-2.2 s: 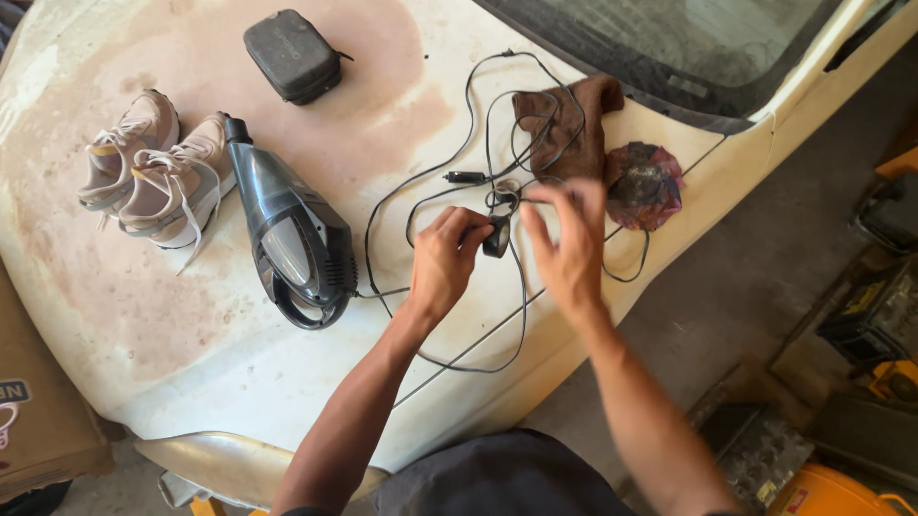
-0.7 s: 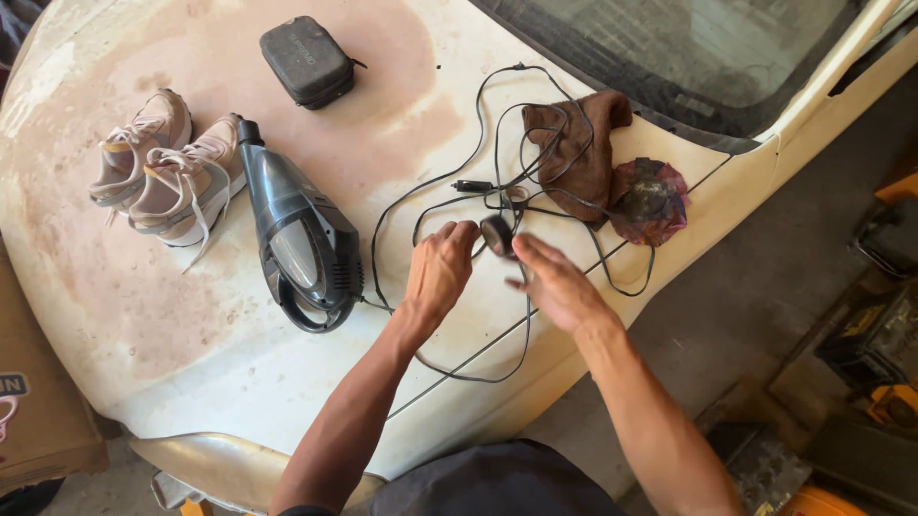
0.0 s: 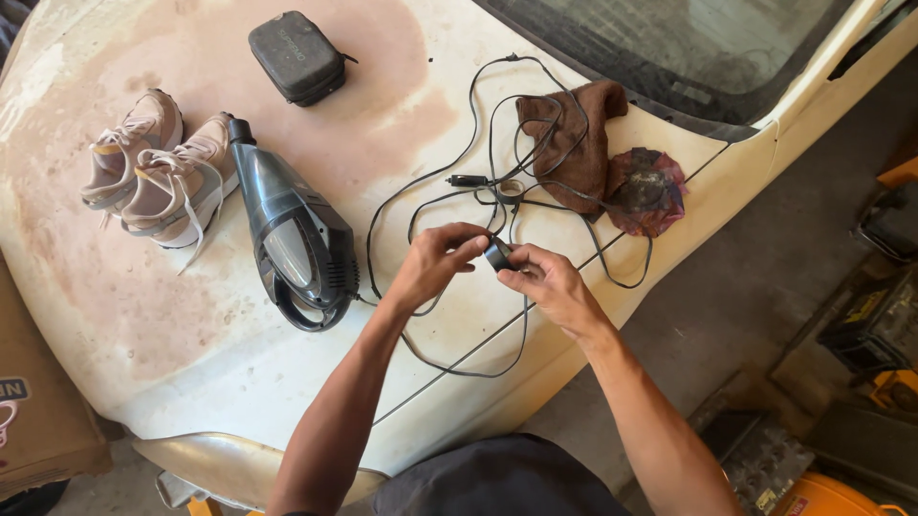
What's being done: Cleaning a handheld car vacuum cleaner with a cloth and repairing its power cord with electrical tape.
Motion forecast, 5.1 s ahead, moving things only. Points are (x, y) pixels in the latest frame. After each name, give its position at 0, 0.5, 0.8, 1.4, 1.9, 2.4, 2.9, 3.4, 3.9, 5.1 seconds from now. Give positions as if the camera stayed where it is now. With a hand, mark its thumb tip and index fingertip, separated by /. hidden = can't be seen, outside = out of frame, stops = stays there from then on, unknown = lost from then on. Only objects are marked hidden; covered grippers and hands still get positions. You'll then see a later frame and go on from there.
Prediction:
black electrical tape roll: (498, 254) (498, 249) (496, 243) (484, 230) (488, 241) (496, 250) (498, 245) (504, 247) (491, 241) (471, 222)
left hand: (481, 236)/(485, 235) (480, 235)/(484, 241) (486, 250)/(485, 250) (488, 256)/(484, 245) (470, 235)/(474, 231) (474, 250)/(482, 242) (484, 246)/(481, 239) (489, 250)/(485, 246) (483, 255)/(481, 248) (469, 244)/(466, 240)
right hand: (503, 274)/(504, 271) (503, 259)/(513, 259) (504, 260)/(502, 256) (477, 233)/(495, 216) (498, 239)/(499, 258) (512, 262)/(504, 261) (500, 264)/(505, 257) (503, 263)/(510, 255) (499, 261)/(499, 254) (482, 222)/(476, 232)

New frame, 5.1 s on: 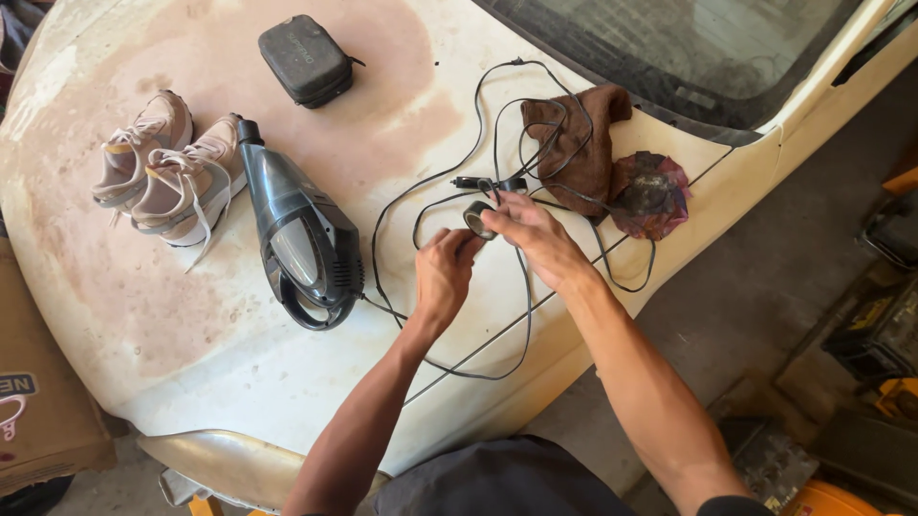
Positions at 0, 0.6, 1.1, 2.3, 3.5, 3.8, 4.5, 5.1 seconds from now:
black electrical tape roll: (480, 219) (503, 246) (507, 245) (498, 231) (496, 240) (488, 235) (499, 239) (492, 254)
left hand: (478, 241)/(475, 238) (485, 245)/(491, 235) (487, 241)/(489, 244) (480, 239)/(471, 231) (487, 258)/(484, 258) (483, 260)/(480, 258) (459, 231)/(459, 227) (471, 246)/(473, 242)
right hand: (492, 219)/(485, 229) (516, 250)/(512, 259) (505, 257)/(523, 257) (516, 231)/(508, 233) (500, 259)/(509, 216) (492, 242)/(491, 231) (495, 256)/(504, 252) (499, 268)/(502, 266)

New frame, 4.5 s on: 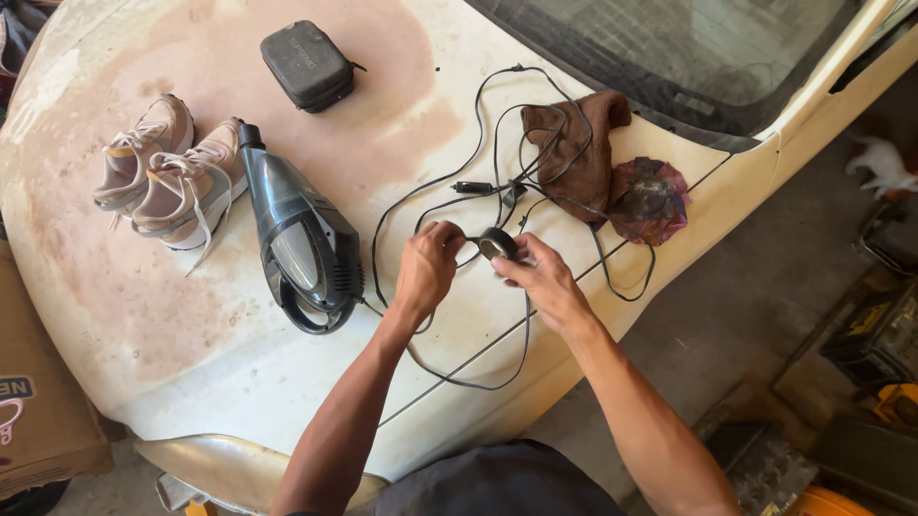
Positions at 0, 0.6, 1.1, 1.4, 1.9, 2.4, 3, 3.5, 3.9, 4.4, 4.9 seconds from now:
black vacuum power cord: (468, 239) (477, 250) (486, 246) (492, 253) (496, 261) (484, 248) (481, 240) (487, 243) (495, 246) (496, 250) (504, 250)
left hand: (459, 237)/(458, 233) (471, 252)/(472, 248) (486, 249)/(483, 246) (486, 249)/(484, 247) (498, 265)/(482, 258) (489, 258)/(494, 245) (475, 241)/(482, 235) (483, 252)/(493, 240) (495, 251)/(497, 243) (490, 250)/(488, 252) (498, 256)/(494, 251)
right hand: (494, 262)/(503, 258) (498, 274)/(501, 272) (496, 262)/(504, 266) (498, 262)/(505, 260) (504, 262)/(501, 250) (489, 250)/(505, 231) (505, 256)/(508, 261) (512, 271)/(506, 277) (504, 265)/(507, 271) (508, 259)/(513, 250) (516, 253)/(531, 237)

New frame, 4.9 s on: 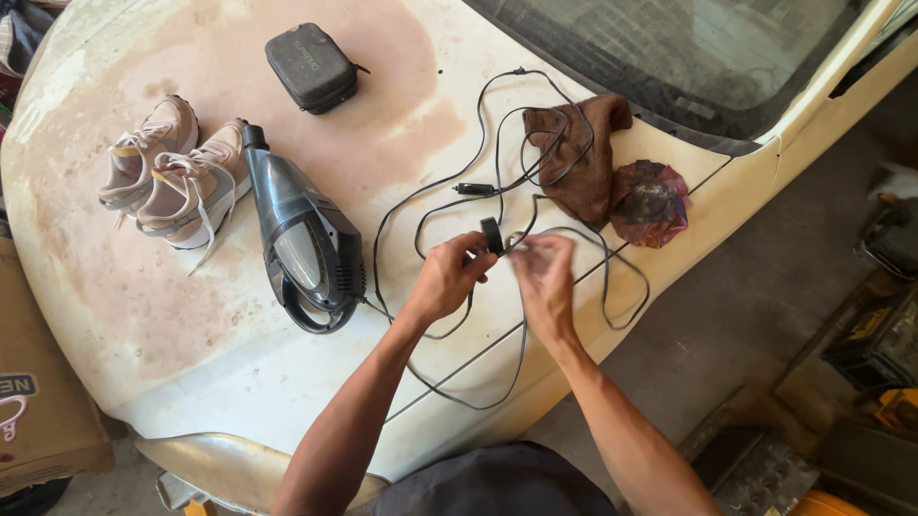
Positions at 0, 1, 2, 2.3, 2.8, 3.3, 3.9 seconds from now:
black electrical tape roll: (492, 236) (496, 257) (495, 229) (489, 237) (495, 235) (509, 249) (513, 229)
black vacuum power cord: (502, 254) (479, 247) (499, 252) (504, 256) (480, 251) (490, 245) (500, 232)
left hand: (496, 261)/(492, 255) (473, 251)/(478, 244) (492, 256)/(489, 256) (499, 263)/(496, 242) (492, 256)/(474, 243) (485, 250)/(490, 239) (501, 233)/(498, 229)
right hand: (513, 257)/(528, 241) (511, 272)/(512, 266) (507, 256)/(504, 245) (508, 254)/(511, 238) (504, 240)/(509, 226) (512, 269)/(520, 269) (510, 241)/(517, 231)

